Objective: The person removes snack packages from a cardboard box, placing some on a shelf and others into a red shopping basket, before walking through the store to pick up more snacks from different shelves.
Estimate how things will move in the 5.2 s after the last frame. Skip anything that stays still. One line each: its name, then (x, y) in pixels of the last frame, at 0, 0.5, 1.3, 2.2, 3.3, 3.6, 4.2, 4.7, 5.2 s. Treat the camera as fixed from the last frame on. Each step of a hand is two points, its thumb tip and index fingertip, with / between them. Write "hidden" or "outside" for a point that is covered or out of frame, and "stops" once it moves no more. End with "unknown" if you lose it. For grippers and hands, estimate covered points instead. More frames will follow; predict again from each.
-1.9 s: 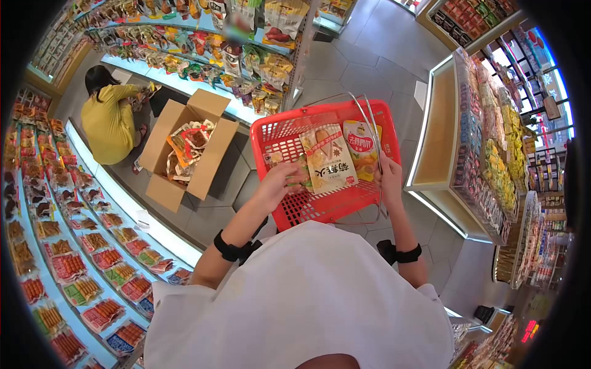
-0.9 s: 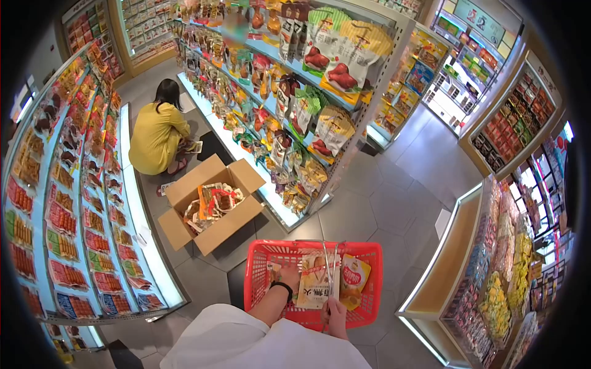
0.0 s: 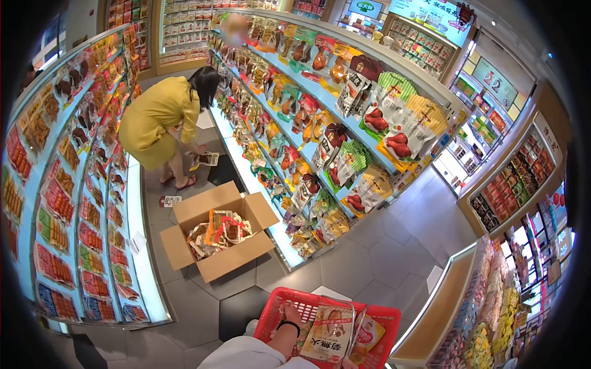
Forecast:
red shopping basket: (327, 330) (306, 340) outside outside outside outside outside outside outside
cream snack packet with black characters: (329, 334) (308, 341) outside outside outside outside outside outside outside
yellow snack pouch with red logo: (368, 336) (349, 343) outside outside hidden outside outside outside hidden
small clear meat snack packet with yellow top: hidden hidden (272, 357) (268, 361) outside outside outside outside outside
left hand: (295, 317)/(293, 312) (273, 318)/(273, 316) (280, 353)/(277, 345) (256, 354)/(260, 350) outside outside outside outside outside
right hand: (346, 354)/(339, 368) (333, 360)/outside outside outside outside outside outside outside outside

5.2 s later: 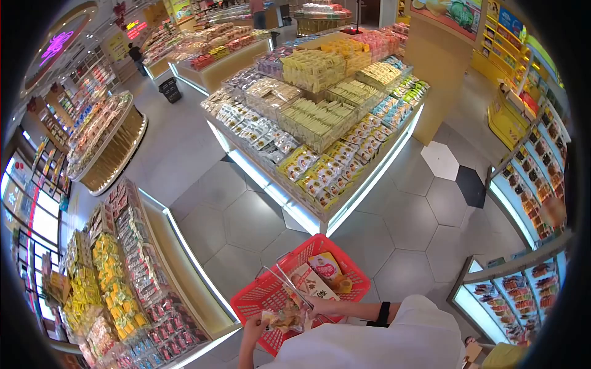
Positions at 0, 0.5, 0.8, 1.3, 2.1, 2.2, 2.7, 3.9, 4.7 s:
red shopping basket: (300, 292) (287, 279) (279, 284) (305, 298) (311, 358) outside outside outside outside
cream snack packet with black characters: (309, 286) (295, 275) (284, 282) (315, 298) (309, 366) outside outside outside outside
yellow snack pouch with red logo: (330, 272) (321, 278) (312, 287) (337, 312) outside outside outside outside outside
small clear meat snack packet with yellow top: (282, 319) (264, 287) (254, 272) (300, 303) hidden hidden hidden hidden hidden
small green snack packet: hidden hidden (259, 280) (287, 287) (296, 337) (299, 349) outside outside hidden
left hand: (267, 320)/(266, 317) (251, 281)/(252, 277) (244, 269)/(243, 266) (298, 298)/(304, 302) (316, 365)/outside outside outside outside outside
right hand: (311, 318)/(301, 308) (288, 305)/(290, 295) (285, 307)/(290, 307) (293, 321)/(298, 319) outside outside outside outside outside

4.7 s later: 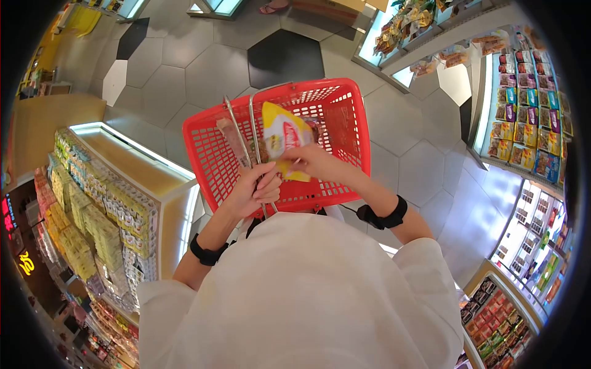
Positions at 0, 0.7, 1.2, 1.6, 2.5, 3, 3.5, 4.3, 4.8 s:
red shopping basket: (279, 148) (268, 139) (236, 134) (228, 139) (251, 85) (283, 2) (219, 6) (195, 19) (201, 19)
cream snack packet with black characters: (235, 145) (214, 145) (182, 148) (177, 145) (196, 81) outside outside (181, 5) (185, 4)
yellow snack pouch with red logo: (286, 140) (244, 138) (207, 143) (194, 142) (212, 85) outside outside (183, 12) (189, 11)
clear drumstick packet with cream label: (310, 132) (306, 140) (279, 167) (265, 146) (292, 87) (345, 15) outside outside outside
orange snack bag with clear window: hidden (332, 121) (267, 159) (223, 134) (247, 91) (301, 3) (230, 8) (196, 28) (201, 30)
left hand: (272, 164)/(259, 187) (270, 164)/(255, 187) (252, 138)/(266, 141) (253, 141)/(257, 121) (288, 67)/(289, 64) outside/(279, 9) (226, 14)/(212, 16) (197, 30)/(185, 29) (198, 30)/(187, 29)
right hand: (295, 166)/(284, 152) (297, 139)/(298, 135) (290, 161)/(288, 156) (300, 137)/(290, 124) (298, 72)/(301, 70) (349, 7)/(355, 10) outside outside outside

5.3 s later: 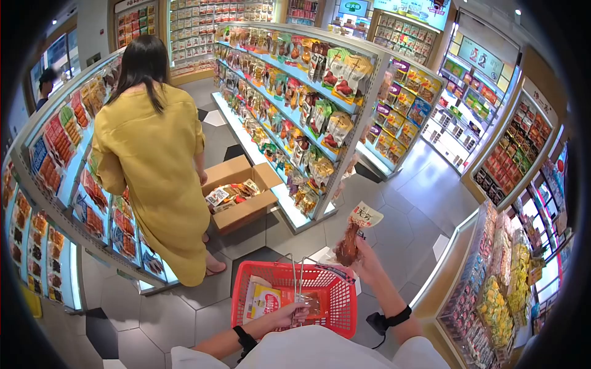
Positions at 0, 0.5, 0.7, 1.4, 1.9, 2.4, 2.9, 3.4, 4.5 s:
red shopping basket: (294, 299) (291, 301) (290, 300) (294, 302) (296, 306) (292, 304) (292, 306) (280, 298) (231, 215)
cream snack packet with black characters: (254, 297) (251, 300) (250, 299) (256, 301) (258, 301) (254, 302) (254, 303) (239, 299) (202, 213)
yellow snack pouch with red logo: (267, 302) (265, 304) (263, 304) (270, 304) (271, 306) (267, 306) (267, 307) (253, 302) (212, 217)
clear drumstick packet with cream label: (351, 242) (326, 279) (316, 304) (307, 318) (308, 319) (317, 308) (338, 286) (334, 273) (244, 222)
orange snack bag with clear window: (309, 304) (304, 307) (291, 303) (303, 304) (303, 305) (291, 305) (305, 309) (292, 295) (253, 212)
left hand: (308, 306)/(300, 312) (306, 306)/(297, 312) (305, 306)/(297, 312) (310, 308)/(303, 316) (311, 310)/(301, 317) (307, 310)/(298, 317) (304, 309)/(295, 316) (294, 310)/(283, 318) (234, 214)/(238, 218)
right hand: (359, 237)/(347, 235) (328, 276)/(325, 271) (316, 306)/(313, 303) (310, 323)/(315, 323) (320, 322)/(322, 322) (336, 311)/(333, 307) (351, 303)/(351, 300) (347, 296)/(348, 293) (261, 233)/(260, 235)

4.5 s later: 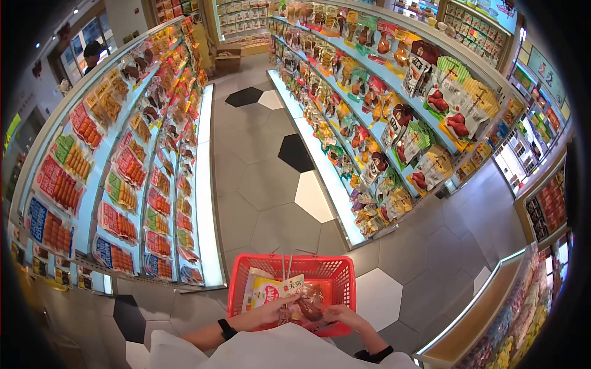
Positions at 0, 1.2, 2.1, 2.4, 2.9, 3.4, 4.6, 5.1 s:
red shopping basket: (292, 293) (242, 178) (260, 126) (271, 127) (259, 125) (253, 128) (239, 113) (237, 110)
cream snack packet with black characters: (254, 287) (215, 167) (238, 118) (254, 117) (250, 111) (243, 112) (231, 102) (227, 101)
yellow snack pouch with red logo: (267, 293) (220, 174) (243, 123) (257, 121) (252, 116) (245, 118) (233, 107) (230, 105)
clear drumstick packet with cream label: (306, 302) (242, 186) (261, 137) (265, 137) (259, 145) (282, 126) (275, 112) (258, 144)
orange snack bag with clear window: (319, 293) (258, 187) (277, 131) (284, 134) (257, 126) (255, 132) (244, 115) (241, 112)
left hand: (295, 295)/(300, 296) (241, 172)/(245, 178) (260, 125)/(261, 129) (266, 125)/(267, 131) (256, 122)/(256, 128) (248, 125)/(248, 131) (238, 111)/(234, 118) (233, 113)/(226, 115)
right hand: (325, 317)/(322, 316) (145, 88)/(147, 75) (259, 131)/(261, 136) (269, 126)/(268, 133) (269, 137)/(267, 142) (295, 116)/(294, 121) (285, 101)/(284, 107) (258, 138)/(261, 145)

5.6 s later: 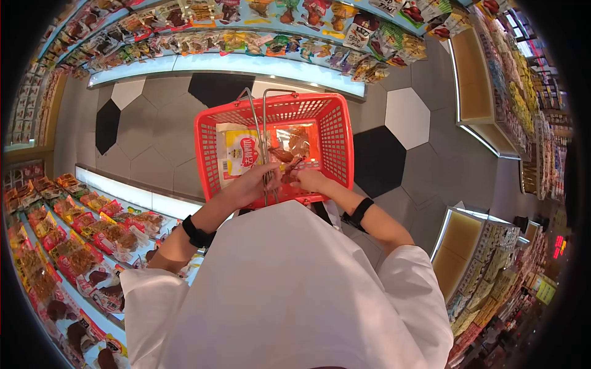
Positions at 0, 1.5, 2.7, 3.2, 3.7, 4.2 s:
red shopping basket: (274, 149) (494, 127) (484, 10) outside outside outside
cream snack packet with black characters: (225, 150) (484, 105) outside outside outside outside
yellow snack pouch with red logo: (244, 152) (488, 113) (479, 3) outside outside outside
clear drumstick packet with cream label: (297, 171) (498, 134) (488, 15) outside outside outside
orange snack bag with clear window: (294, 144) (495, 126) (484, 9) outside outside outside
left hand: (278, 162)/(272, 181) (498, 143)/(498, 144) (488, 16)/(489, 16) outside outside outside
right hand: (293, 185)/(293, 176) (475, 140)/(470, 141) (460, 31)/(460, 30) (457, 4)/(457, 5) outside outside

